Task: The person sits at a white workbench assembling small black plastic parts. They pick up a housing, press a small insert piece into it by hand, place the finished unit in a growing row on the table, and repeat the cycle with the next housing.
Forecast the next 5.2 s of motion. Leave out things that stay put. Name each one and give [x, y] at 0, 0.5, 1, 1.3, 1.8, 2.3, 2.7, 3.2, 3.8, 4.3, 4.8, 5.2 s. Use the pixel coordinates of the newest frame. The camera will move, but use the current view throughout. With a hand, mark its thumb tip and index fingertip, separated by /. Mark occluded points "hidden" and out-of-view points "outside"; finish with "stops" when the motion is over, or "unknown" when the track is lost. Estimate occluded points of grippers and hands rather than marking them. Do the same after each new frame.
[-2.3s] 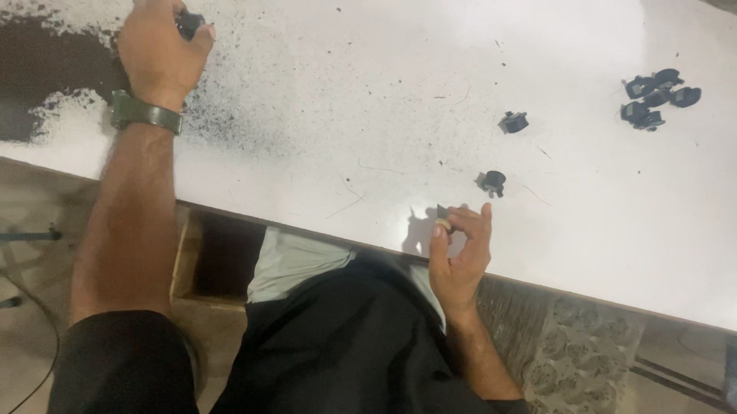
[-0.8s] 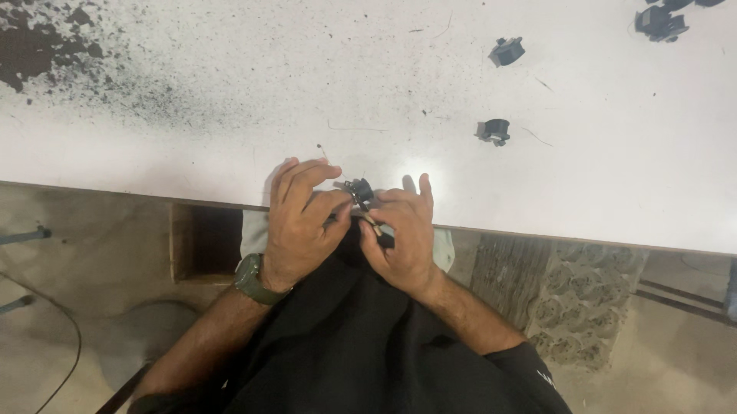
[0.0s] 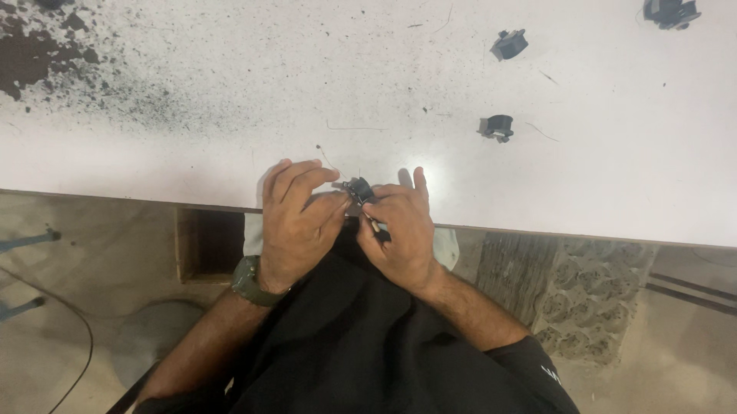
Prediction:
small blade tool with taped handle: [377, 228] [371, 230] [384, 198] [381, 168] [378, 176] [377, 225] [376, 227] [470, 156] [419, 161] [395, 178] [394, 198] [376, 222]
black plastic housing: [358, 190] [357, 189] [356, 182] [354, 182] [352, 194] [361, 192] [364, 191] [495, 72] stops
black plastic housing: [51, 2] [51, 2] [51, 2] [51, 2] [51, 2] [51, 2] [51, 2] [51, 2] [303, 155] [374, 198] [362, 189] [361, 190]
left hand: [346, 202]/[344, 198] [344, 204]/[343, 201] [339, 200]/[333, 184] [334, 196]/[333, 184] [339, 203]/[338, 195] [344, 203]/[335, 202] [343, 203]/[333, 201] [185, 74]/[149, 45] [311, 160]/[323, 139] [348, 218]/[368, 186] [351, 206]/[347, 197] [346, 206]/[344, 199]
right hand: [365, 217]/[369, 210] [364, 214]/[363, 212] [373, 209]/[368, 199] [357, 203]/[370, 175] [363, 211]/[366, 187] [367, 221]/[373, 213] [365, 215]/[365, 209] [464, 164]/[474, 151] [412, 193]/[406, 173] [371, 210]/[383, 191] [373, 215]/[380, 203] [366, 216]/[372, 208]

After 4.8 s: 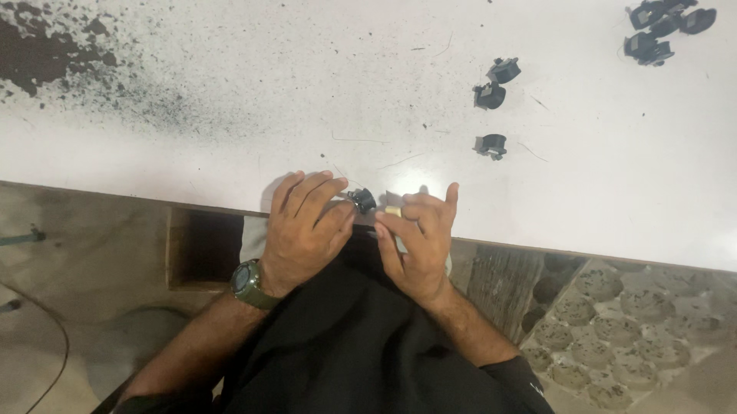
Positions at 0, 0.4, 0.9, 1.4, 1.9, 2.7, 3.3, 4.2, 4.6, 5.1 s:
small blade tool with taped handle: [393, 209] [374, 231] [376, 234] [373, 240] [369, 233] [380, 185] [374, 187] [387, 221] [382, 243] [488, 178]
black plastic housing: [362, 200] [359, 200] [359, 200] [356, 199] [354, 201] [361, 209] [361, 212] [366, 212] [360, 214] [496, 127]
left hand: [351, 215]/[348, 206] [346, 215]/[345, 208] [350, 210]/[348, 208] [345, 208]/[345, 204] [343, 209]/[346, 200] [339, 213]/[340, 202] [334, 213]/[333, 207] [350, 216]/[340, 213] [353, 221]/[342, 218] [259, 53]/[212, 28]
right hand: [372, 225]/[379, 213] [365, 225]/[372, 218] [363, 224]/[368, 219] [364, 225]/[364, 223] [362, 223]/[358, 217] [358, 220]/[367, 195] [353, 223]/[362, 200] [376, 230]/[381, 221] [371, 231]/[373, 225] [471, 183]/[483, 173]

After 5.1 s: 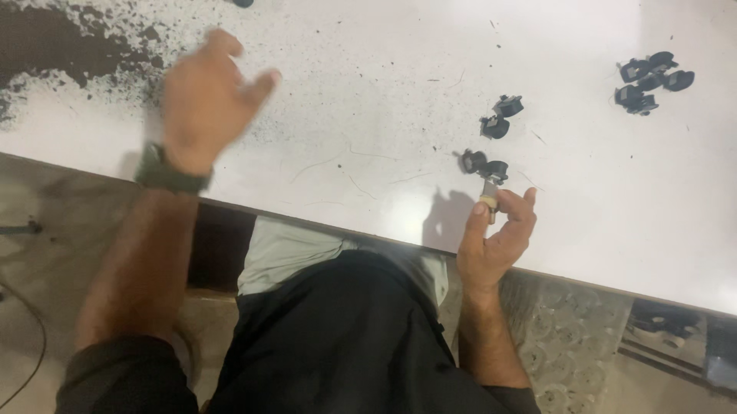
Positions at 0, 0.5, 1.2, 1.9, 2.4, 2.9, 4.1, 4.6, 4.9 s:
small blade tool with taped handle: [488, 200] [436, 196] [394, 204] [394, 203] [385, 249] [377, 254] [370, 248] [394, 200] [380, 207]
black plastic housing: [242, 2] [337, 105] [369, 217] [372, 214] [367, 214] [364, 215] [361, 216] [362, 216] [357, 225]
left hand: [293, 71]/[255, 46] [355, 107]/[343, 87] [339, 245]/[335, 234] [357, 222]/[361, 211] [354, 226]/[353, 219] [352, 227]/[350, 225] [348, 224]/[352, 216] [348, 225]/[348, 203] [347, 219]/[347, 212]
right hand: [472, 203]/[484, 195] [427, 219]/[425, 203] [368, 232]/[382, 212] [365, 233]/[381, 206] [376, 242]/[381, 231] [365, 237]/[371, 232] [366, 237]/[363, 233] [374, 232]/[381, 212] [358, 238]/[367, 212]

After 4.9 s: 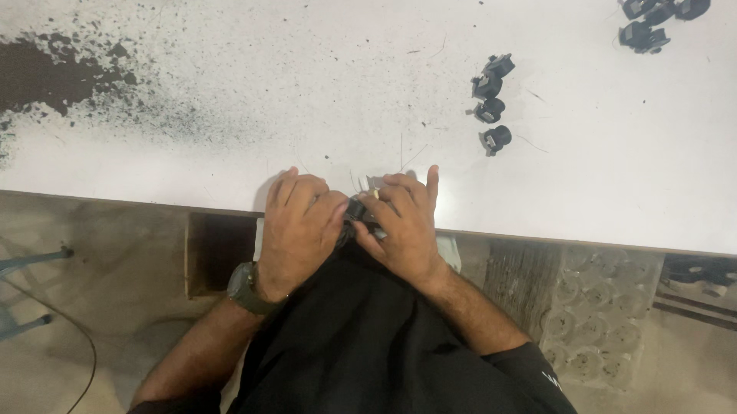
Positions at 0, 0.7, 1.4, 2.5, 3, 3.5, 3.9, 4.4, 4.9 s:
small blade tool with taped handle: [375, 190] [374, 190] [380, 237] [497, 164] [426, 167] [394, 181] [402, 203] [384, 229] [382, 229]
black plastic housing: [355, 210] [354, 209] [370, 207] [484, 102] stops
black plastic housing: hidden hidden hidden hidden [333, 136] [376, 197] [370, 194] stops
black plastic housing: [496, 139] [496, 139] [496, 139] [527, 138] [568, 133] stops
left hand: [341, 206]/[340, 198] [346, 218]/[345, 210] [350, 213]/[343, 212] [223, 52]/[181, 27] [323, 137]/[343, 113] [352, 210]/[365, 190] [358, 209]/[356, 203] [357, 207]/[354, 206] [355, 204]/[353, 199]
right hand: [357, 224]/[362, 196] [356, 225]/[364, 200] [372, 230]/[376, 222] [490, 169]/[506, 159] [418, 195]/[414, 177] [373, 213]/[386, 190] [385, 214]/[389, 205] [373, 216]/[376, 210] [372, 217]/[373, 212]

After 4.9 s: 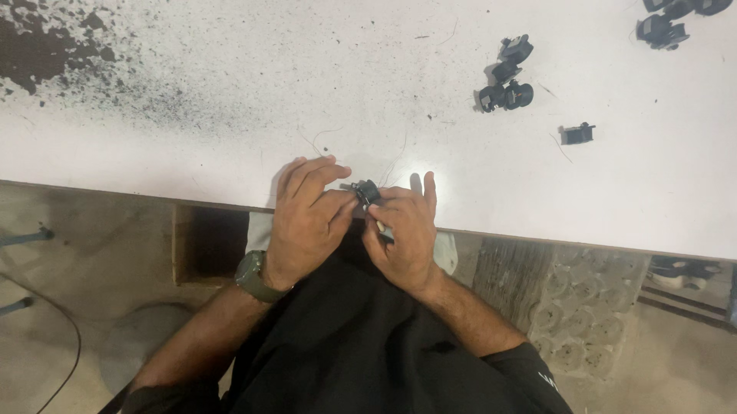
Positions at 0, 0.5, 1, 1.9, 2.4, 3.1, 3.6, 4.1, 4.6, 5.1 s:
small blade tool with taped handle: [381, 229] [376, 232] [392, 191] [377, 180] [385, 233] [434, 183] [447, 168] [374, 174] [394, 178] [384, 229]
black plastic housing: [365, 192] [363, 194] [364, 191] [362, 203] [371, 204] [412, 165] [493, 115] stops
black plastic housing: outside outside outside outside hidden hidden [322, 11] [355, 195] [368, 194] [365, 195]
left hand: [354, 203]/[352, 197] [350, 203]/[352, 199] [346, 201]/[347, 178] [351, 206]/[353, 198] [356, 212]/[348, 209] [348, 163]/[342, 157] [341, 29]/[339, 8] [339, 207]/[349, 184] [358, 213]/[358, 200] [351, 209]/[349, 206]
right hand: [371, 216]/[372, 212] [371, 216]/[368, 216] [383, 208]/[379, 195] [362, 220]/[367, 189] [376, 227]/[383, 218] [422, 190]/[427, 182] [446, 187]/[442, 175] [354, 213]/[361, 182] [370, 215]/[383, 191] [372, 221]/[378, 214]

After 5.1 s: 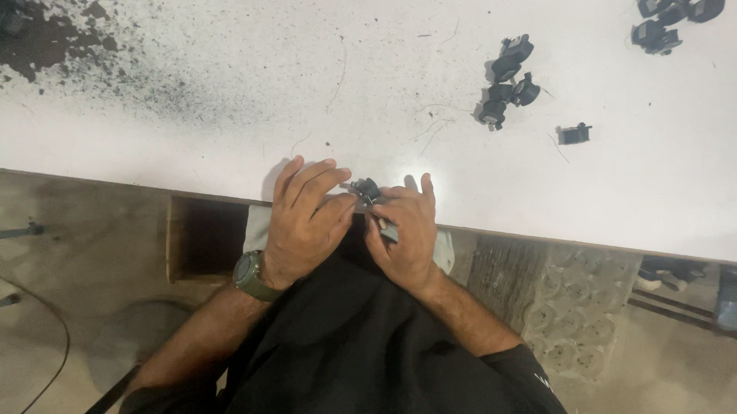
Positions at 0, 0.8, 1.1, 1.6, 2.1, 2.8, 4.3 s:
small blade tool with taped handle: [383, 224] [382, 228] [380, 233] [401, 184] [387, 180] [383, 184] [389, 179]
left hand: [351, 204]/[349, 201] [350, 202]/[350, 197] [349, 204]/[351, 199] [338, 194]/[336, 179] [349, 197]/[349, 192] [335, 196]/[338, 199] [347, 211]/[345, 203]
right hand: [371, 216]/[378, 209] [371, 216]/[375, 213] [371, 213]/[370, 213] [385, 208]/[385, 193] [367, 215]/[375, 189] [360, 218]/[371, 194] [377, 218]/[378, 193]

